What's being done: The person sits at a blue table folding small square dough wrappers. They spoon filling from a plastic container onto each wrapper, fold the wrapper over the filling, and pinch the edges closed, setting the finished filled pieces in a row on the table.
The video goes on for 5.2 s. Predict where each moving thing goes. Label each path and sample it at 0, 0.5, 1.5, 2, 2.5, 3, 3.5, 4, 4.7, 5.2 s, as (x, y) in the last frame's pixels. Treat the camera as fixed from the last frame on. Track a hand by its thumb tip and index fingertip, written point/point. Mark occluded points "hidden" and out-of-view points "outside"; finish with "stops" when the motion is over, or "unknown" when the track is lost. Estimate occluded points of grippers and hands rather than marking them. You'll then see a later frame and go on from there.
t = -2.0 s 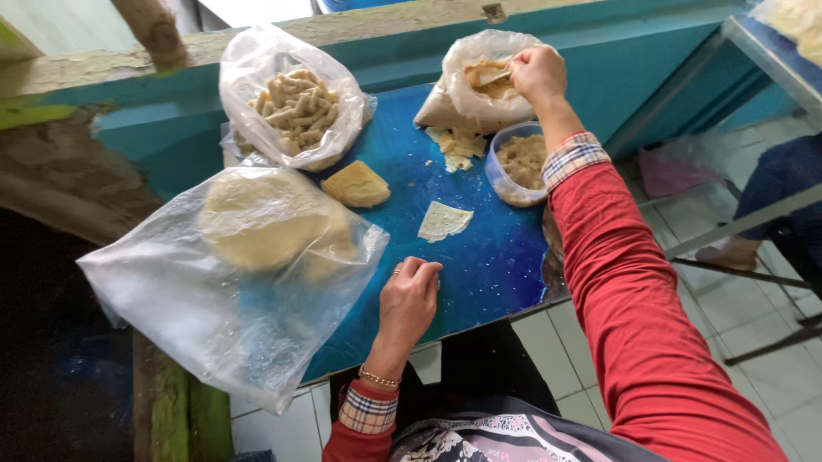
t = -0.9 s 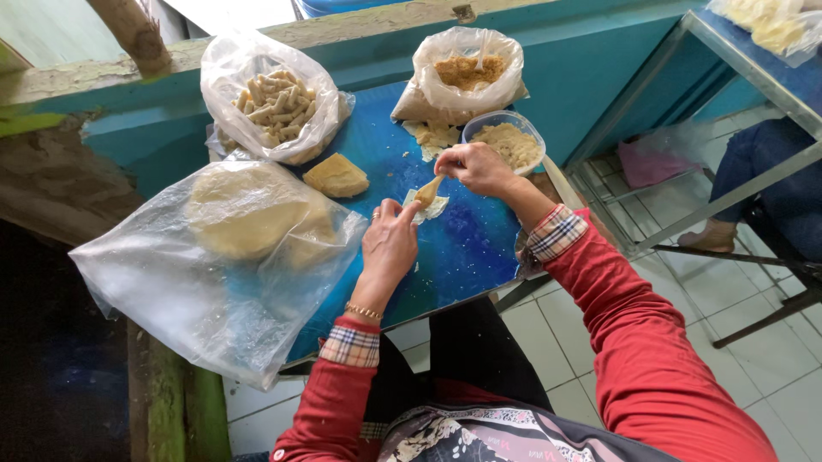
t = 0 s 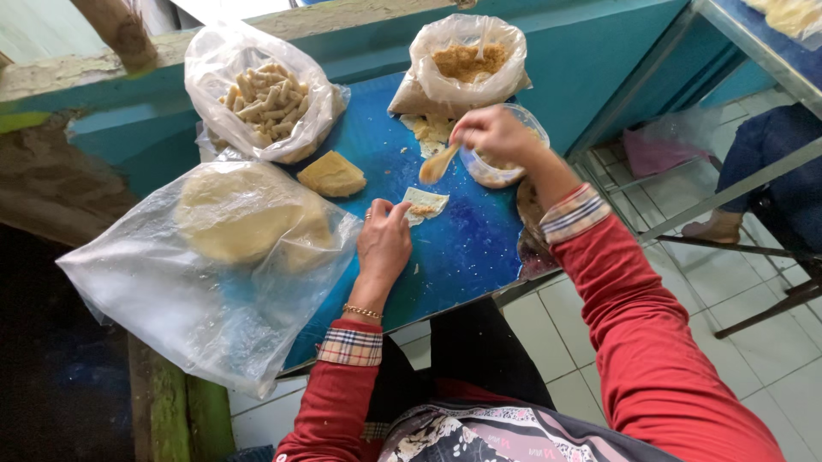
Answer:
small spoon: (437, 164) (464, 68) stops
small square dough wrapper: (424, 205) (427, 204) (415, 201) (411, 192) (417, 223) (419, 227) (419, 230) (421, 234) (416, 233) (427, 229)
left hand: (405, 220)/(408, 204) (409, 222)/(411, 204) (413, 216)/(408, 206) (406, 201)/(406, 201) (417, 232)/(412, 233) (420, 245)/(418, 241) (419, 239)/(415, 240) (423, 245)/(420, 244) (404, 231)/(406, 217) (419, 230)/(418, 227)
right hand: (459, 135)/(454, 135) (477, 51)/(467, 43) (428, 212)/(430, 196) (419, 206)/(420, 203) (424, 237)/(424, 229) (426, 236)/(427, 233) (427, 241)/(429, 237) (433, 246)/(431, 237) (426, 260)/(423, 227) (491, 184)/(504, 160)

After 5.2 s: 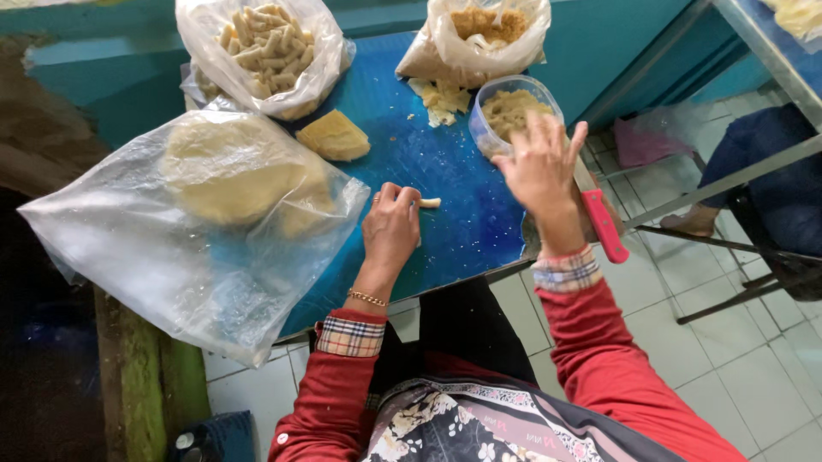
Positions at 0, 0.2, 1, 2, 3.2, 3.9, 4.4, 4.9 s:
small square dough wrapper: (428, 203) (430, 206) (432, 218) (443, 315) (439, 314) (301, 52) hidden hidden
thick stack of dough wrappers: (333, 136) (333, 136) (333, 136) (333, 136) (333, 136) (333, 136) (331, 136) (354, 110)
left hand: (418, 203)/(416, 200) (421, 209)/(419, 204) (426, 217)/(423, 216) (429, 308)/(435, 294) (426, 304)/(418, 292) (372, 240)/(351, 215) (385, 248)/(383, 235) (377, 243)/(379, 238)
right hand: (493, 162)/(509, 138) (502, 156)/(511, 149) (437, 224)/(437, 206) (465, 316)/(443, 299) (436, 323)/(448, 317) (319, 35)/(316, 35) (352, 157)/(340, 126) (363, 108)/(356, 88)

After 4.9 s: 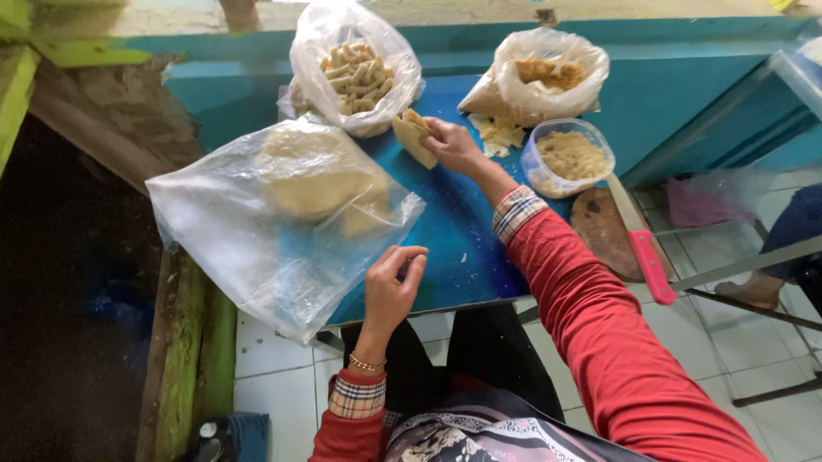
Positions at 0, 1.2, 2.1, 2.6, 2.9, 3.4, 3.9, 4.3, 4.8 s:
thick stack of dough wrappers: (414, 137) (437, 197) (452, 205) (449, 176) (420, 141) stops
torn dough scrap: hidden hidden hidden (470, 180) (482, 177) (473, 164) stops
left hand: (421, 256)/(423, 252) (418, 206)/(425, 195) (447, 223)/(433, 203) (440, 191)/(426, 174) (415, 149)/(390, 132) (458, 155)/(467, 148) (452, 163)/(460, 166) (465, 168)/(466, 169) (456, 163)/(465, 156)
right hand: (421, 136)/(418, 119) (445, 214)/(449, 198) (469, 194)/(464, 199) (479, 185)/(479, 174) (492, 178)/(493, 167) (485, 157)/(482, 146) (512, 144)/(482, 149) (475, 162)/(472, 160) (479, 161)/(476, 151)

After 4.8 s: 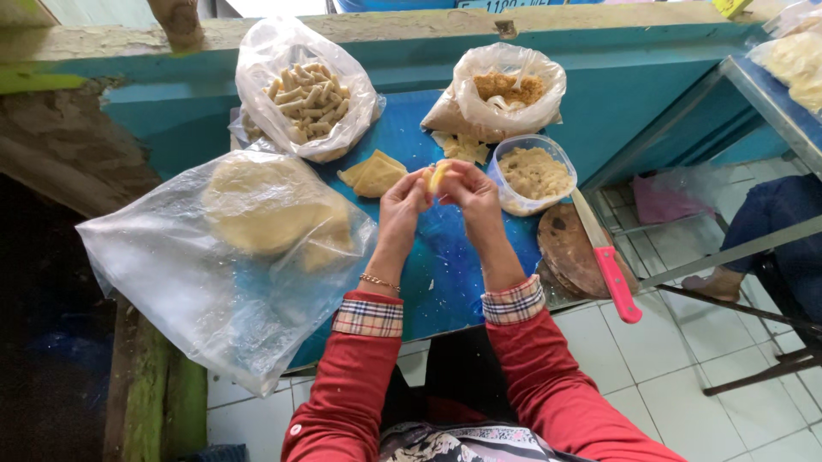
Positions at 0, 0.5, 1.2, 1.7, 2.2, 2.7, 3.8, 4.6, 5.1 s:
torn dough scrap: (438, 176) (433, 182) (441, 180) (444, 179) (455, 144) stops
thin stack of dough wrappers: hidden hidden hidden hidden hidden hidden (410, 176) (419, 193) (407, 182)
left hand: (423, 179)/(432, 171) (437, 183)/(439, 170) (417, 182)/(410, 179) (408, 174)/(426, 174) (359, 172)/(369, 163) (323, 175)/(334, 166) (403, 181)/(417, 180) (420, 190)/(426, 189) (397, 177)/(404, 176)
right hand: (447, 177)/(443, 168) (438, 183)/(437, 166) (456, 171)/(452, 167) (440, 177)/(439, 171) (470, 119)/(459, 110) (373, 187)/(366, 158) (425, 192)/(424, 179) (437, 186)/(435, 184) (488, 166)/(486, 161)

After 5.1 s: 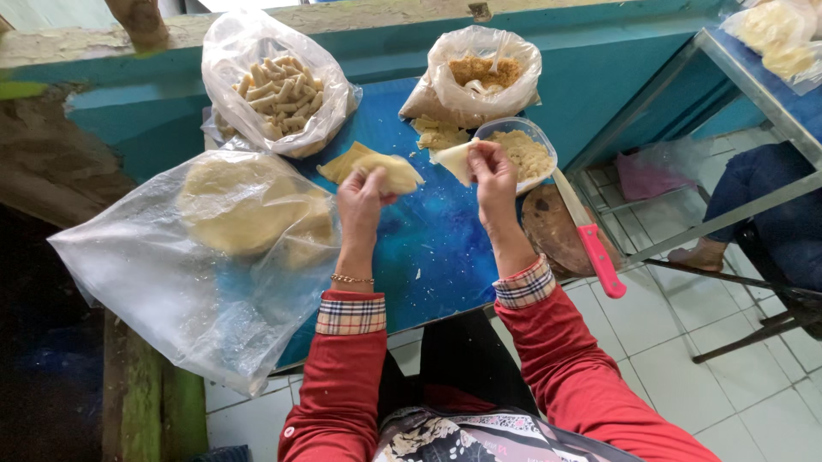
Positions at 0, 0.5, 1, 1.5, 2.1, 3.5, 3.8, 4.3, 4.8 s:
thin stack of dough wrappers: (390, 173) (396, 176) (413, 188) (390, 177) (414, 184) (425, 201) (397, 179) (401, 180) (432, 209)
small square dough wrapper: (455, 160) (424, 214) stops
small square dough wrapper: hidden hidden hidden (455, 185) (434, 233) stops
small square dough wrapper: hidden hidden hidden hidden hidden (454, 185) (480, 202) (429, 250) (428, 255)
left hand: (380, 169)/(386, 168) (394, 165)/(397, 165) (409, 171)/(415, 173) (376, 159)/(385, 162) (403, 182)/(412, 176) (419, 199)/(425, 199) (391, 173)/(396, 173) (396, 176)/(403, 172) (440, 212)/(442, 209)
right hand: (470, 152)/(467, 147) (445, 224)/(437, 211) (431, 186)/(429, 179) (460, 203)/(459, 197) (449, 230)/(444, 221) (463, 193)/(462, 190) (479, 204)/(479, 205) (435, 270)/(435, 256) (448, 215)/(448, 208)

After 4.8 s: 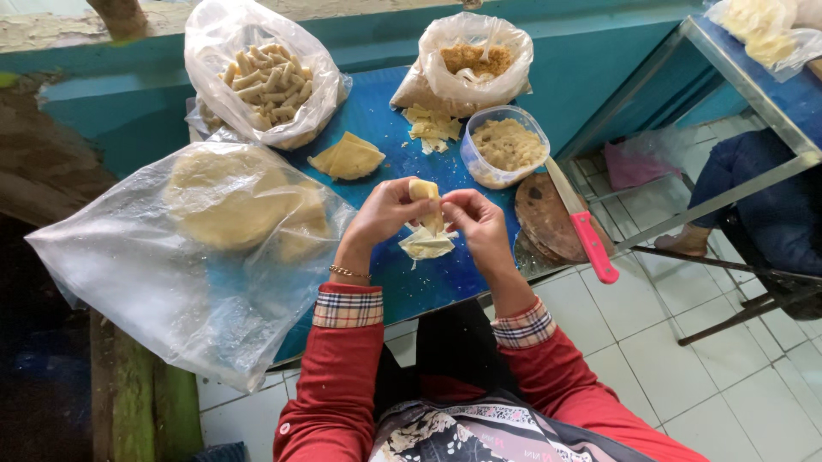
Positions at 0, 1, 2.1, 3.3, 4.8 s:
thin stack of dough wrappers: (425, 200) (434, 211) (407, 186) (396, 288) (436, 298)
small square dough wrapper: hidden hidden hidden (459, 248) (425, 274)
left hand: (434, 202)/(435, 200) (441, 215)/(437, 210) (400, 180)/(407, 176) (387, 297)/(392, 294) (423, 307)/(413, 318)
right hand: (442, 206)/(442, 199) (448, 213)/(445, 209) (449, 254)/(443, 241) (477, 236)/(469, 234) (444, 281)/(444, 274)

